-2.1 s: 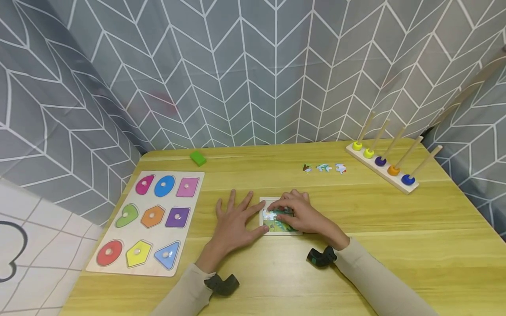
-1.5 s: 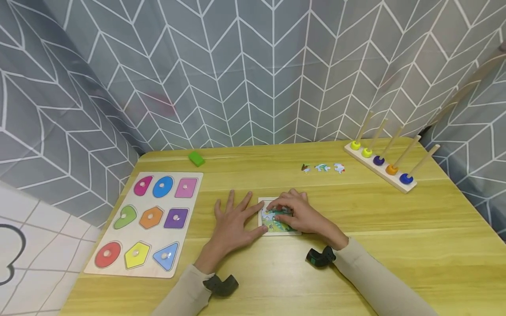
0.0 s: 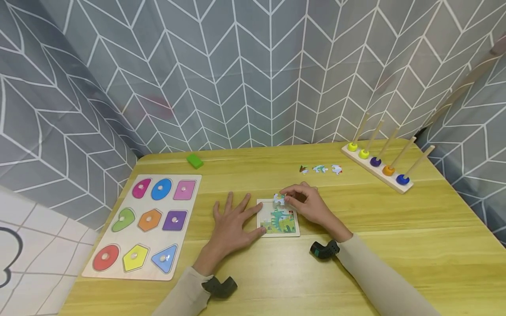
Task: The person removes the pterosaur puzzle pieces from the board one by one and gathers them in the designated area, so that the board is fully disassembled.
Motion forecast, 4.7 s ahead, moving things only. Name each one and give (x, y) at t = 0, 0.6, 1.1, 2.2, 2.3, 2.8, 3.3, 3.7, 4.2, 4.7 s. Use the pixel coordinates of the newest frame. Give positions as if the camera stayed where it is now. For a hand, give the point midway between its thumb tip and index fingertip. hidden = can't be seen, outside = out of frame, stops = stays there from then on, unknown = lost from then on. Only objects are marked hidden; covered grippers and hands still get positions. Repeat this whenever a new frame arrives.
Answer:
pale blue and white puzzle piece: (278, 199) (298, 187) (303, 186) stops
right hand: (281, 197) (300, 184) (305, 182) (305, 185) (305, 185) (306, 183) (303, 183) (289, 197) (277, 213) (275, 214)

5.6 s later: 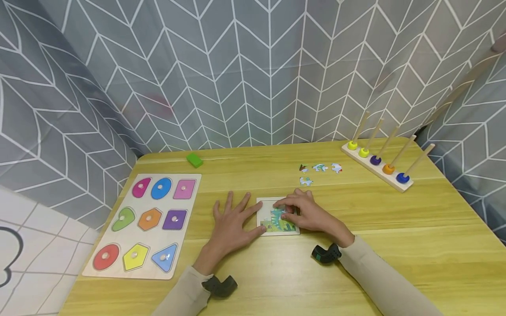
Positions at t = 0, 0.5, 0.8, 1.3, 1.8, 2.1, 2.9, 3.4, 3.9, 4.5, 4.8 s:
teal puzzle piece: (277, 215) (277, 214) (278, 214) (277, 214) (276, 214) (276, 214) (283, 207) (300, 195) (317, 187) (323, 184) (323, 184)
right hand: (275, 214) (276, 213) (276, 213) (276, 211) (275, 209) (275, 209) (283, 200) (300, 188) (317, 181) (324, 177) (322, 184)

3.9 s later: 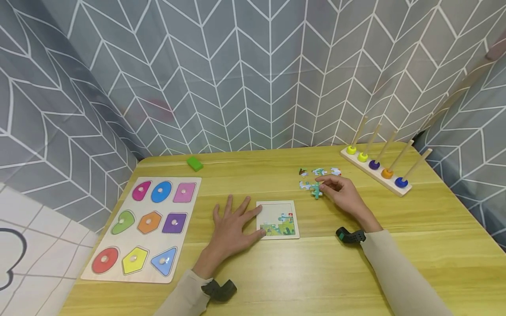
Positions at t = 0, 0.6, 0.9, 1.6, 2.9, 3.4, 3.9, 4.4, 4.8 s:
right hand: (317, 184) (324, 181) (322, 187) (321, 188) (318, 185) (293, 204) (282, 221) stops

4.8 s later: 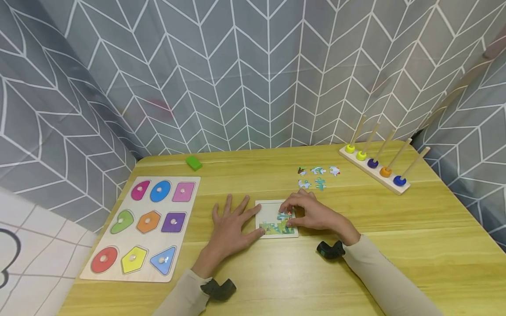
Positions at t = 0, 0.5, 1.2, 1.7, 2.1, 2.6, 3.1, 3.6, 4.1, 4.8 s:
blue puzzle piece with red spot: (284, 217) (284, 216) (284, 214) (292, 205) (308, 193) (324, 184) (334, 183) stops
right hand: (281, 221) (281, 221) (281, 216) (291, 206) (305, 194) (324, 184) (335, 184) stops

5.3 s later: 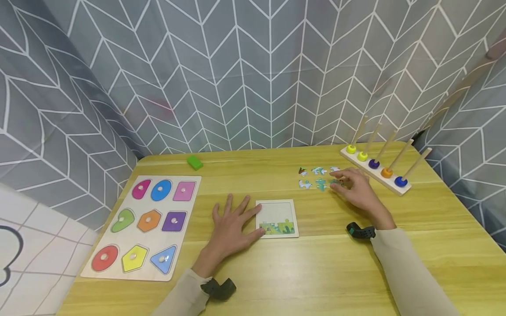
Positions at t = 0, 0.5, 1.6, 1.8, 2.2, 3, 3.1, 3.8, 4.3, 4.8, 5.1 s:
green and gray corner puzzle piece: (266, 228) (266, 228) (266, 228) (266, 228) (266, 228) (266, 228) (266, 228) (266, 229) (268, 226) (283, 210) (293, 201)
right hand: (330, 181) (309, 190) (272, 222) (269, 227) (266, 226) (265, 226) (265, 226) (264, 225) (266, 220) (281, 203) (292, 195)

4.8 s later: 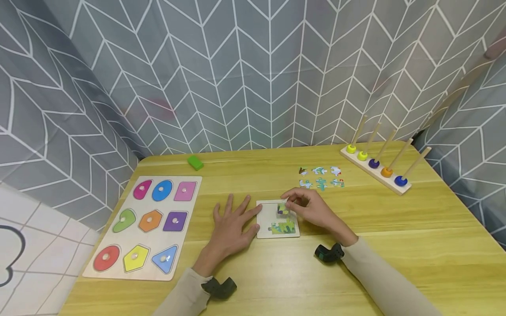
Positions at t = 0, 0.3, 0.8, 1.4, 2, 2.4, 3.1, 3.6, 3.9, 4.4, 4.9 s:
green and gray corner puzzle piece: (283, 210) (293, 201) (303, 196) stops
right hand: (282, 203) (293, 195) (302, 191) (305, 192) (305, 200) (306, 200) (295, 203) (280, 224) (279, 228) stops

